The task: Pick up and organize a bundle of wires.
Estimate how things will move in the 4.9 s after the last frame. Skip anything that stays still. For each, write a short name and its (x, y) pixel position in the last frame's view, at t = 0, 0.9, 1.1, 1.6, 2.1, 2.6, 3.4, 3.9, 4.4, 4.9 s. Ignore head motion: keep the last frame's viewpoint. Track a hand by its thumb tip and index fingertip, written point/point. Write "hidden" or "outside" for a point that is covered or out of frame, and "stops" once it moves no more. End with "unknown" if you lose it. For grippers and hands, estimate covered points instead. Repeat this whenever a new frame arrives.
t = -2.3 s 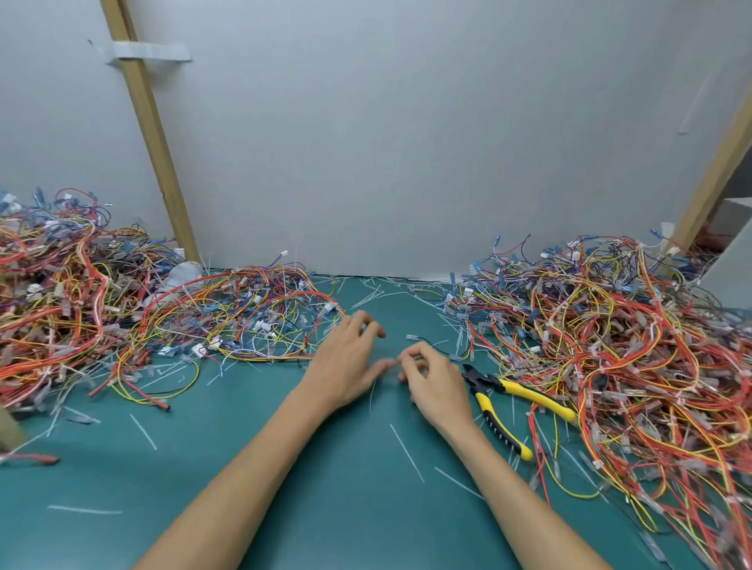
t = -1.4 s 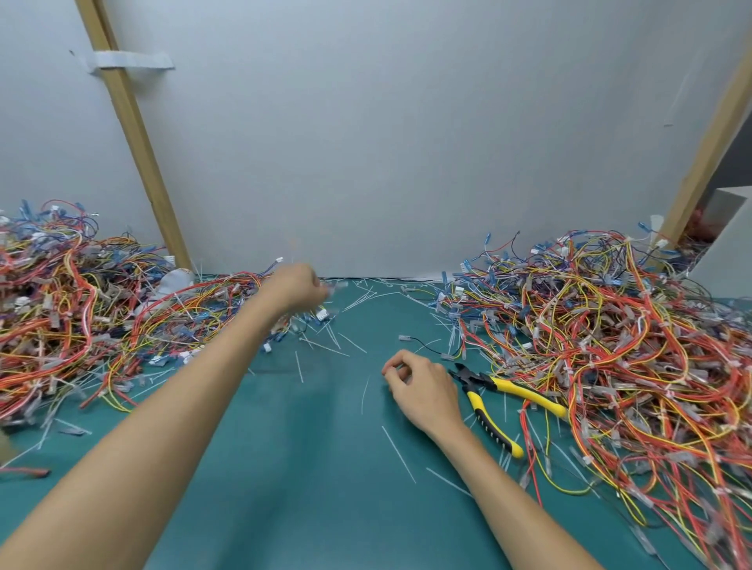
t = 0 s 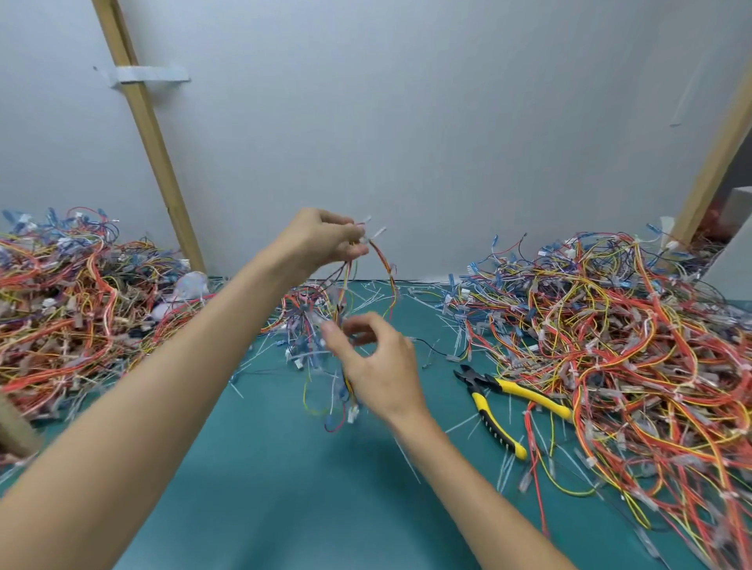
red and yellow wire harness: (343, 294) (406, 222) (414, 219) (416, 222) (394, 180) (380, 292) (391, 326) (377, 330) (364, 337) (365, 335)
left hand: (361, 233)/(357, 228) (348, 251)/(347, 200) (364, 266)/(368, 249) (347, 289)/(346, 289) (330, 211)/(345, 203) (336, 324)/(356, 327) (364, 388)/(386, 397) (316, 358)/(361, 376) (281, 340)/(330, 380) (284, 347)/(329, 384)
right hand: (324, 326)/(340, 327) (463, 243)/(428, 225) (477, 235)/(442, 217) (470, 243)/(434, 228) (479, 247)/(462, 231) (442, 320)/(433, 312) (448, 366)/(440, 359) (452, 363)/(441, 357) (471, 344)/(430, 354) (492, 332)/(423, 342)

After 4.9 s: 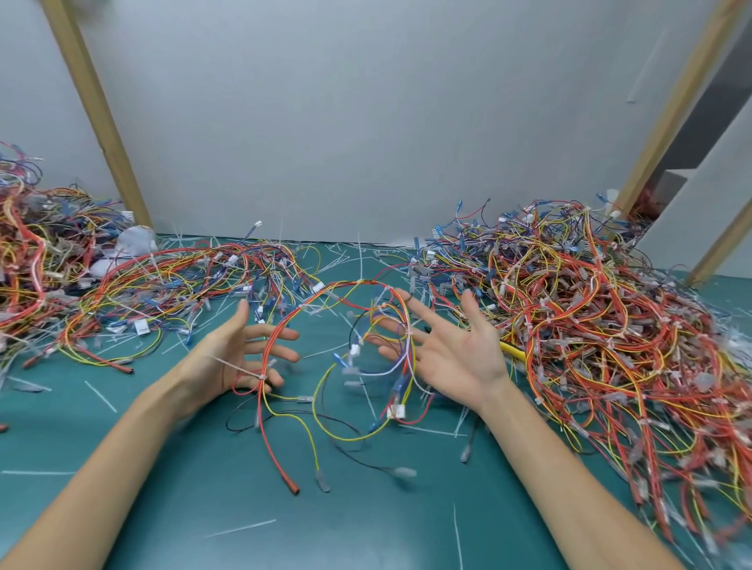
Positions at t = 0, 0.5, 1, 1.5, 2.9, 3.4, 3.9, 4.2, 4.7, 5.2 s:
red and yellow wire harness: (335, 290) (325, 284) (322, 285) (322, 286) (325, 285) (309, 352) (319, 386) (317, 391) (317, 391) (325, 390)
left hand: (250, 301)/(297, 340) (261, 303)/(302, 329) (262, 304)/(303, 333) (261, 304)/(303, 334) (253, 295)/(281, 290) (296, 308)/(330, 301) (309, 330)/(330, 320) (305, 327)/(326, 319) (304, 325)/(324, 312) (310, 322)/(324, 312)
right hand: (458, 287)/(392, 298) (447, 286)/(380, 295) (444, 289)/(380, 299) (447, 289)/(383, 298) (401, 277)/(380, 270) (334, 237)/(326, 231) (390, 308)/(375, 301) (386, 315)/(367, 313) (367, 304)/(342, 331) (314, 364)/(314, 363)

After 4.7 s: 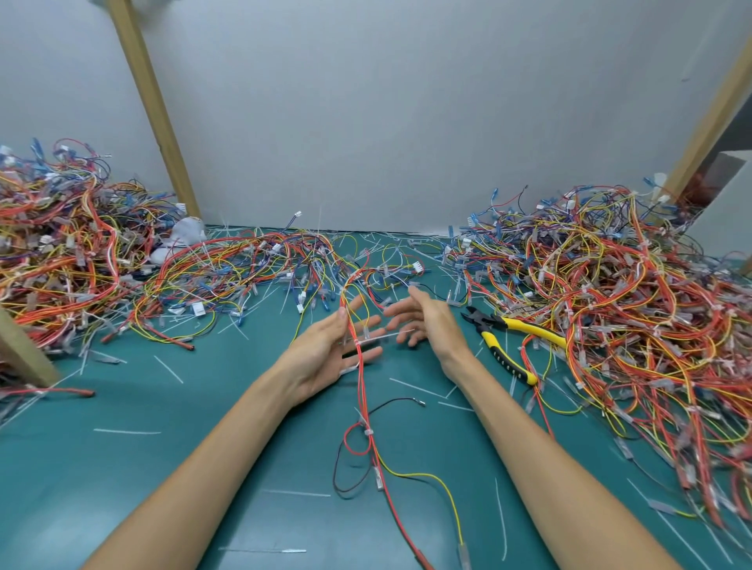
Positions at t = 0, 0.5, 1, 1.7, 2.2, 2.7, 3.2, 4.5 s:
red and yellow wire harness: (361, 370) (369, 369) (411, 293) (420, 303) (421, 303) (409, 301) (373, 363) (380, 381)
left hand: (348, 308)/(366, 296) (355, 305)/(366, 296) (351, 301)/(403, 324) (347, 296)/(407, 326) (351, 296)/(410, 327) (351, 303)/(382, 324) (353, 265)/(383, 291) (373, 321)/(378, 286)
right hand: (407, 289)/(384, 315) (359, 344)/(359, 343) (407, 269)/(399, 260) (419, 287)/(410, 276) (420, 286)/(411, 275) (416, 278)/(403, 263) (361, 381)/(351, 378) (413, 326)/(410, 322)

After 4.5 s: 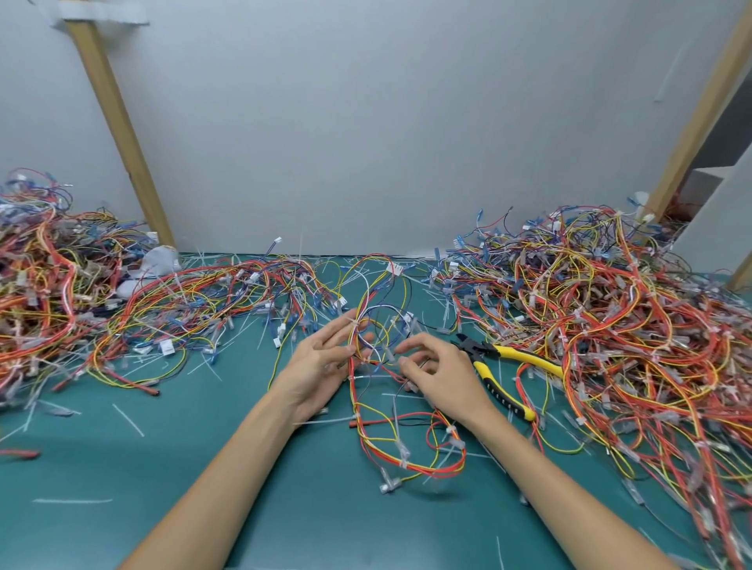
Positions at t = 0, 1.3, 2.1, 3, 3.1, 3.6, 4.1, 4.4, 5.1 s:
red and yellow wire harness: (367, 423) (365, 416) (354, 418) (346, 435) (346, 435) (338, 416) (353, 400) (347, 406) (361, 435)
left hand: (357, 355)/(362, 317) (357, 337)/(363, 317) (342, 335)/(348, 318) (341, 333)/(344, 309) (344, 328)/(346, 309) (355, 278)/(361, 286) (311, 261)/(318, 264) (302, 267)/(306, 270) (355, 339)/(360, 314)
right hand: (400, 360)/(398, 355) (425, 271)/(424, 275) (420, 291)/(419, 295) (464, 321)/(457, 316) (458, 316)/(450, 309) (397, 260)/(397, 257) (447, 275)/(448, 277) (454, 307)/(454, 308) (439, 345)/(424, 330)

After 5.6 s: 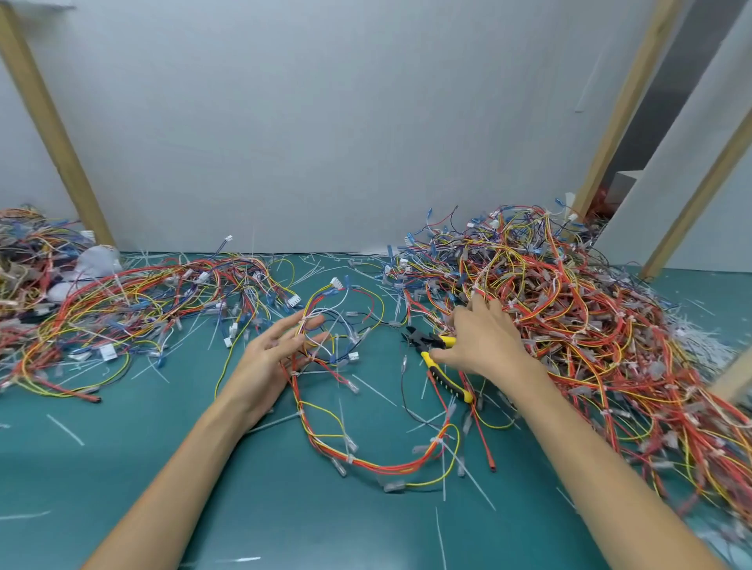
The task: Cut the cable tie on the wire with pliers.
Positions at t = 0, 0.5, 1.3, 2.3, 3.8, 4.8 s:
red and yellow wire harness: (317, 435) (313, 436) (314, 435) (284, 434) (315, 441) (301, 446)
yellow-handled cutting pliers: (444, 357) (433, 361) (432, 358) (399, 325) (407, 342) (411, 347)
left hand: (304, 337)/(314, 313) (306, 338)/(314, 316) (306, 339)/(314, 316) (287, 333)/(289, 328) (324, 342)/(325, 340) (309, 334)/(322, 341)
right hand: (427, 350)/(453, 318) (421, 373)/(448, 331) (414, 361)/(445, 345) (421, 300)/(387, 307) (417, 306)/(398, 336) (418, 307)/(394, 336)

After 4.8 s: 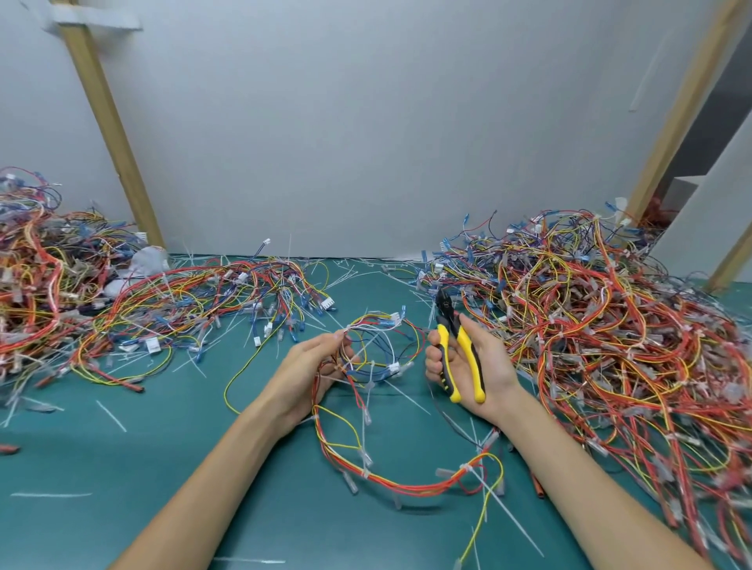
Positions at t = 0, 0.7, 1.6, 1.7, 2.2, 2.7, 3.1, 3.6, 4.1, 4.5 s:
red and yellow wire harness: (331, 449) (334, 453) (337, 464) (336, 464) (335, 465) (331, 463) (328, 466) stops
yellow-handled cutting pliers: (455, 342) (417, 352) (410, 353) (408, 355) (406, 354) (401, 357) (398, 364) (402, 365) stops
left hand: (343, 335)/(355, 343) (344, 335)/(359, 339) (357, 348)/(365, 345) (358, 347)/(365, 345) (359, 345)/(363, 352) (359, 343)/(354, 363) (352, 351)/(351, 376) stops
right hand: (455, 311)/(430, 341) (414, 375)/(422, 343) (409, 375)/(418, 338) (410, 377)/(417, 340) (403, 375)/(411, 349) (380, 365)/(405, 359) (382, 376)/(408, 360) (391, 379)/(410, 359) (395, 377)/(409, 350) (385, 370)/(398, 351)

